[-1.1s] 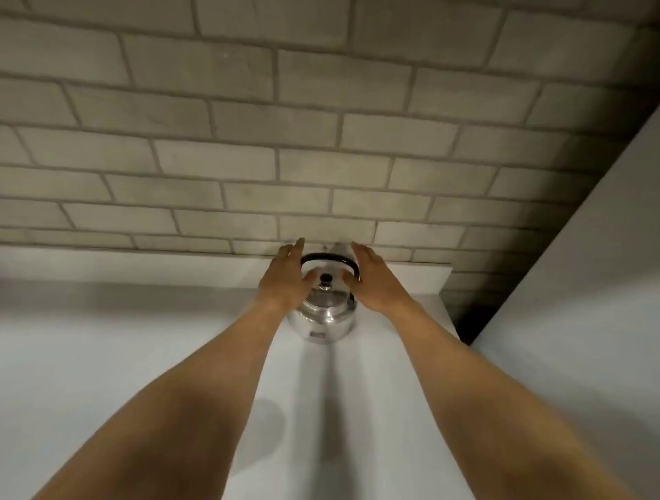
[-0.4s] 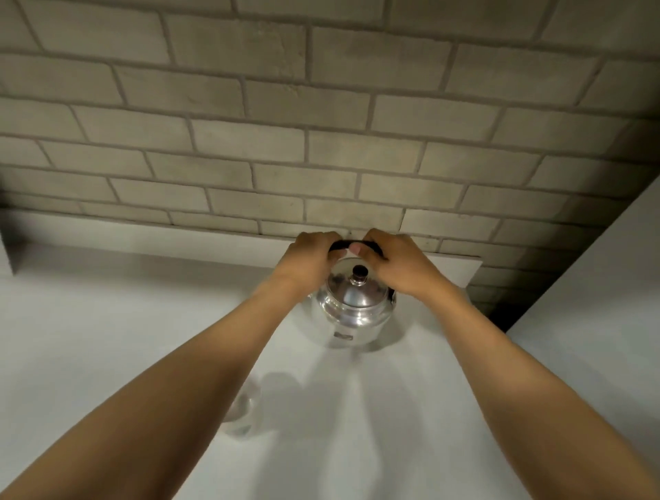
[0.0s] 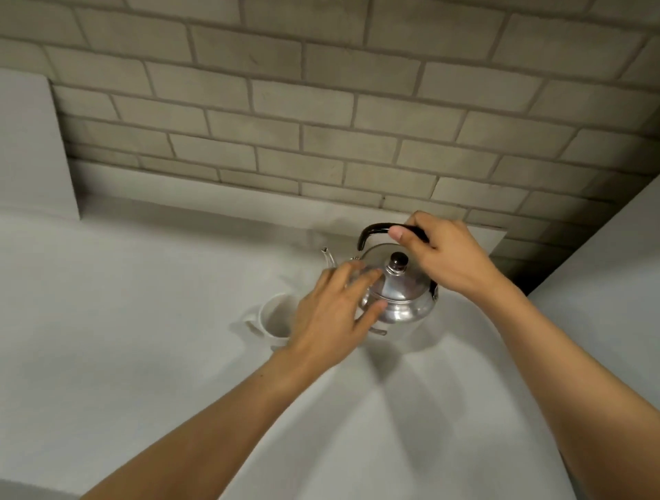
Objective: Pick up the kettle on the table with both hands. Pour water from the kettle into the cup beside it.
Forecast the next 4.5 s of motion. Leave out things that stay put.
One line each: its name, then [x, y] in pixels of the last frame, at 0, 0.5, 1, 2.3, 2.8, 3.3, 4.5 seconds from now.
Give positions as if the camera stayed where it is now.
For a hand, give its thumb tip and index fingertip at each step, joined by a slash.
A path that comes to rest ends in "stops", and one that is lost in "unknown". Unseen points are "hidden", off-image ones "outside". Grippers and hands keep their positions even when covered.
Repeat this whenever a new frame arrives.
silver metal kettle with black handle: [394, 289] [390, 328] [382, 323] [408, 304] [412, 302] [412, 301] [409, 297]
left hand: [383, 299]/[377, 271] [391, 342]/[373, 290] [379, 328]/[353, 281] [389, 310]/[362, 268] [389, 308]/[363, 268] [387, 305]/[363, 267] [379, 305]/[357, 269]
right hand: [394, 226]/[405, 243] [377, 260]/[390, 271] [329, 253]/[324, 248] [309, 252]/[310, 253] [305, 256]/[314, 256] [302, 255]/[318, 257] [293, 256]/[310, 255]

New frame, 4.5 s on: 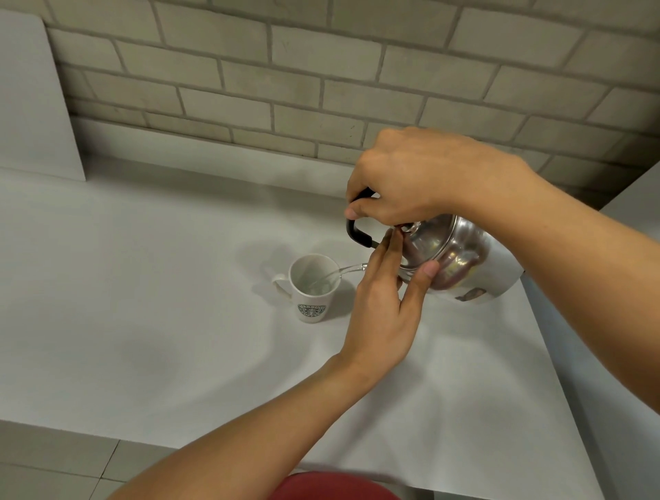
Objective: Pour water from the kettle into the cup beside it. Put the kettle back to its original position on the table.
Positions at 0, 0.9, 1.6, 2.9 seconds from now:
silver metal kettle with black handle: [454, 250] [416, 280] [432, 301] [402, 211]
left hand: [422, 259]/[395, 225] [411, 288]/[391, 243] [410, 247]/[414, 236] [387, 171]/[390, 168]
right hand: [340, 208]/[353, 209] [383, 214]/[373, 209] [439, 242]/[430, 233] [439, 183]/[430, 172]

